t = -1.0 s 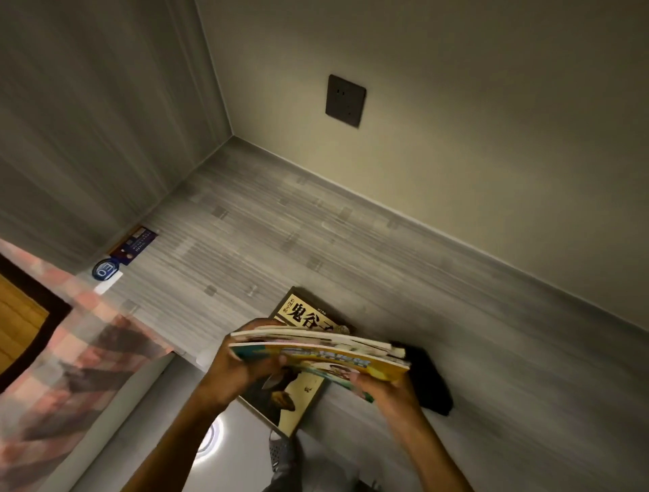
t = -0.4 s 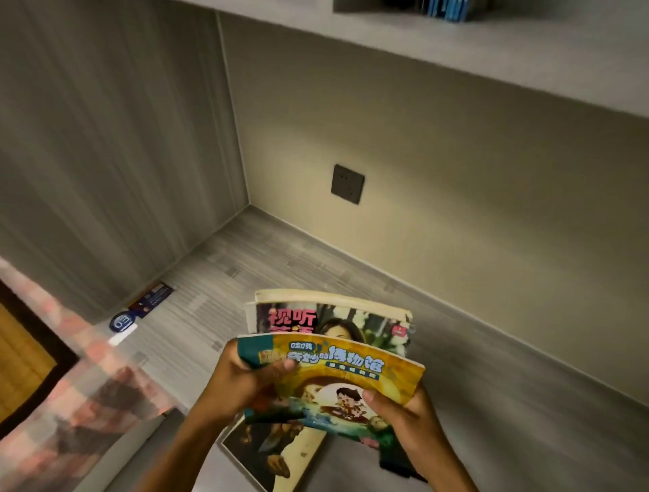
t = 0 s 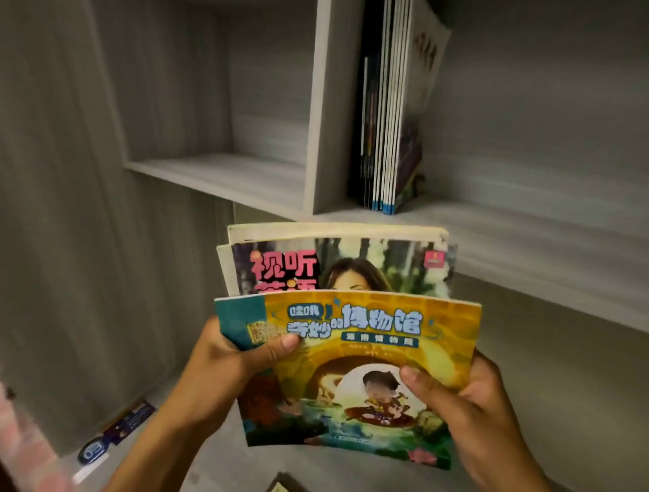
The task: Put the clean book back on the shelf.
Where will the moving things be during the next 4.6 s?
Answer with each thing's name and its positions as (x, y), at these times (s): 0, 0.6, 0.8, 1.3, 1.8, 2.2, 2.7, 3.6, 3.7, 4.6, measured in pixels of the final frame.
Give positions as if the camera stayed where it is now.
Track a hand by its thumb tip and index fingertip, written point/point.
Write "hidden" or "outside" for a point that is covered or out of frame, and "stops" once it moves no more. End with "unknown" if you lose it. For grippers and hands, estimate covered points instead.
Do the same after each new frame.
stack of colorful thin books and magazines: (345, 350) (424, 94) (443, 66) (437, 82) (429, 90) (421, 80) stops
thick yellow and brown hardcover book: (284, 485) (284, 485) (284, 485) (284, 485) (284, 485) (284, 485) (284, 485) outside outside (437, 198)
left hand: (306, 333)/(300, 310) (419, 38)/(417, 15) (435, 40)/(439, 24) (434, 105)/(403, 55) (411, 118)/(402, 72) (391, 166)/(373, 120) (267, 458)/(258, 430) outside outside (399, 218)/(379, 183)
right hand: (400, 371)/(404, 339) (492, 106)/(531, 72) (425, 150)/(447, 118) (383, 187)/(390, 176) (395, 198)/(421, 157) (395, 204)/(409, 173) outside outside outside (515, 194)/(535, 156)

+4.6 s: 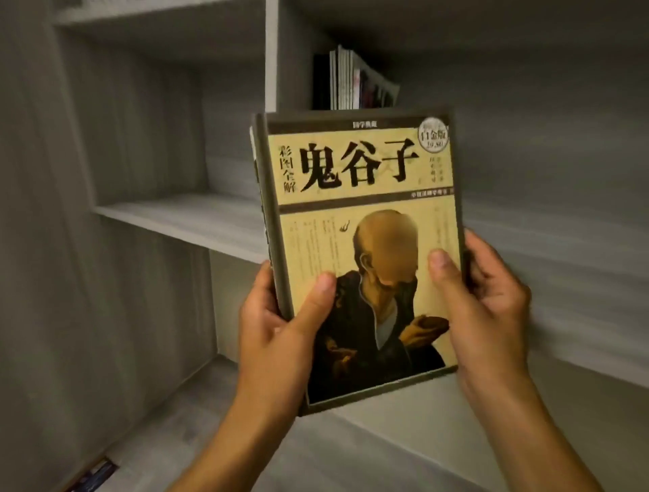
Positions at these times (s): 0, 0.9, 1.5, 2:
thick yellow and brown hardcover book: (360, 259) (390, 149) stops
left hand: (335, 274)/(320, 239) (386, 184)/(348, 148) (364, 188)/(349, 145) (362, 227)/(323, 173)
right hand: (440, 246)/(456, 212) (360, 232)/(390, 180) (369, 222)/(395, 184) (378, 241)/(385, 220)

